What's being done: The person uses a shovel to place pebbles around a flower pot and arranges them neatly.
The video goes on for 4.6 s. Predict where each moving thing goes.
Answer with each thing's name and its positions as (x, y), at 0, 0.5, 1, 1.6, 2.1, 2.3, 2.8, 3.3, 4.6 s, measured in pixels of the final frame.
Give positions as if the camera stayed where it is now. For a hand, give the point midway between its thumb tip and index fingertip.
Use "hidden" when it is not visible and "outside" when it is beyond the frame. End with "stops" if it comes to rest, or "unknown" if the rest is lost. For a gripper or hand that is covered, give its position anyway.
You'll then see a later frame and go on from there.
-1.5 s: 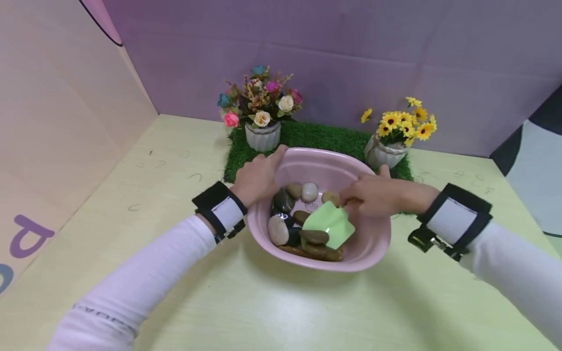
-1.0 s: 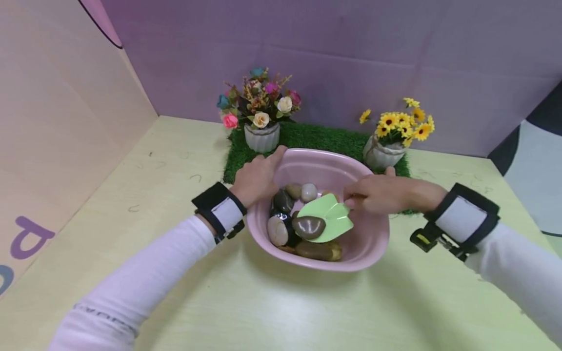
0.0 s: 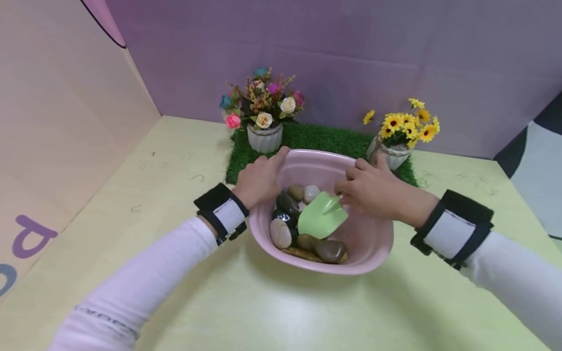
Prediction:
light green plastic shovel: (322, 215) (327, 225) (326, 223) (342, 200) (328, 218) (327, 223) (322, 225) (313, 228) (320, 217)
long brown pebble: (306, 242) (306, 244) (307, 245) (307, 245) (307, 245) (307, 245) (302, 251) (289, 244) (295, 226)
beige oval pebble: hidden hidden hidden (319, 227) (316, 231) (316, 232) (309, 234) (299, 230) (310, 215)
right hand: (340, 199) (346, 216) (347, 210) (366, 188) (346, 208) (343, 214) (339, 212) (333, 220) (342, 213)

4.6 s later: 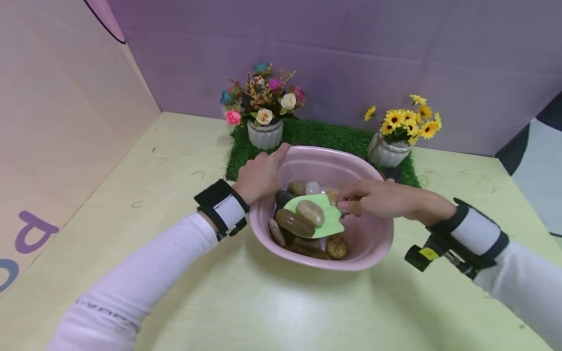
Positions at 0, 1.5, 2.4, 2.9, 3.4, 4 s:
light green plastic shovel: (320, 214) (369, 152) (386, 140) (390, 139) (385, 142) (382, 156)
long brown pebble: (295, 223) (338, 148) (355, 132) (361, 132) (357, 134) (355, 147)
beige oval pebble: (310, 213) (358, 147) (374, 132) (379, 133) (374, 136) (372, 150)
right hand: (342, 211) (389, 156) (403, 142) (407, 143) (400, 147) (395, 165)

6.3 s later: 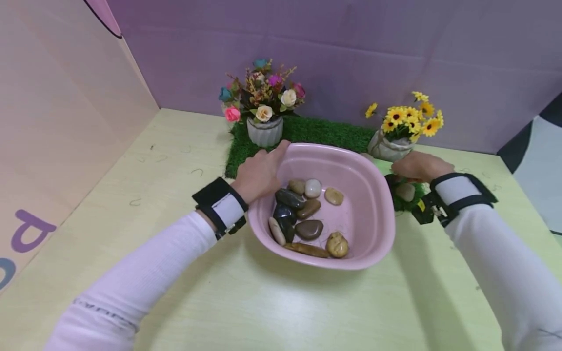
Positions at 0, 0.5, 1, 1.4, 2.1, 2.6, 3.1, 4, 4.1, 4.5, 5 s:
light green plastic shovel: hidden hidden (386, 159) (377, 140) (331, 171) (330, 169) (329, 176) (328, 189) (327, 189) (327, 188) (329, 195)
round white pebble: (313, 188) (313, 188) (313, 188) (313, 188) (313, 188) (313, 188) (313, 191) (312, 202) (311, 202) (312, 201) (302, 204)

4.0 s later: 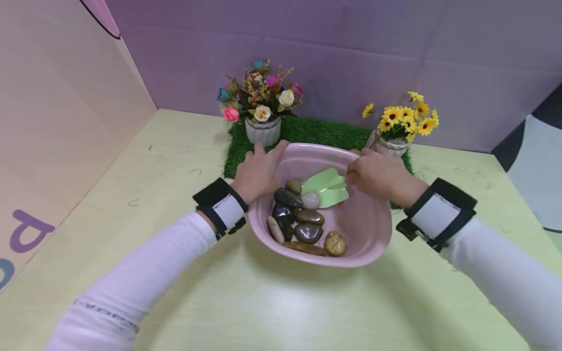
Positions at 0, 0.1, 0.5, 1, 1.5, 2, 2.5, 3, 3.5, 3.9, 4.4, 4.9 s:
light green plastic shovel: (326, 188) (325, 188) (325, 187) (327, 194) (329, 201) (330, 200) (308, 201) (334, 199) (334, 218) (324, 210) (321, 218) (320, 221)
flat dark brown pebble: (308, 233) (308, 233) (308, 233) (308, 233) (308, 233) (308, 233) (308, 233) (308, 233) (299, 230) (299, 232) (300, 234) (288, 231)
glossy brown oval pebble: (309, 217) (310, 217) (310, 217) (310, 217) (310, 217) (310, 224) (310, 224) (323, 227) (306, 223) (306, 226) (315, 231) (311, 237)
right hand: (347, 179) (346, 180) (345, 180) (347, 183) (356, 199) (350, 184) (323, 174) (347, 178) (352, 198) (342, 196) (331, 204) (337, 210)

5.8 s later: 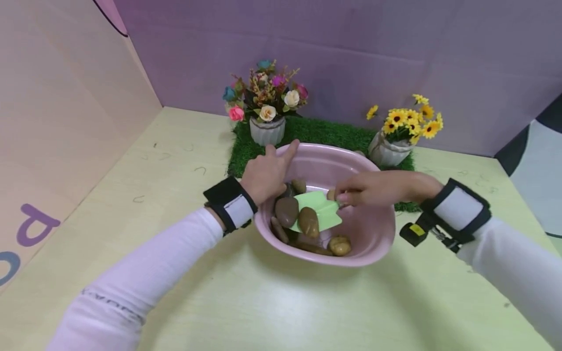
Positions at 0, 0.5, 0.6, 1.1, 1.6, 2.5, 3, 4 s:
light green plastic shovel: (318, 210) (324, 204) (329, 199) (339, 173) (346, 152) (363, 128) (363, 130) (369, 140)
flat dark brown pebble: (286, 211) (295, 205) (299, 198) (310, 173) (318, 147) (337, 119) (340, 119) (348, 127)
glossy brown oval pebble: (308, 221) (319, 215) (322, 209) (332, 184) (337, 159) (351, 131) (351, 131) (355, 138)
right hand: (341, 204) (347, 198) (350, 194) (357, 169) (368, 152) (385, 127) (383, 134) (392, 154)

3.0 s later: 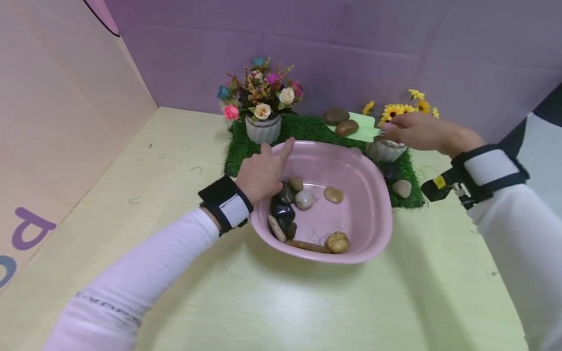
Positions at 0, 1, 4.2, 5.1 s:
light green plastic shovel: (359, 127) (365, 137) hidden (372, 151)
flat dark brown pebble: (335, 116) (344, 124) hidden hidden
right hand: (379, 130) (389, 150) unknown

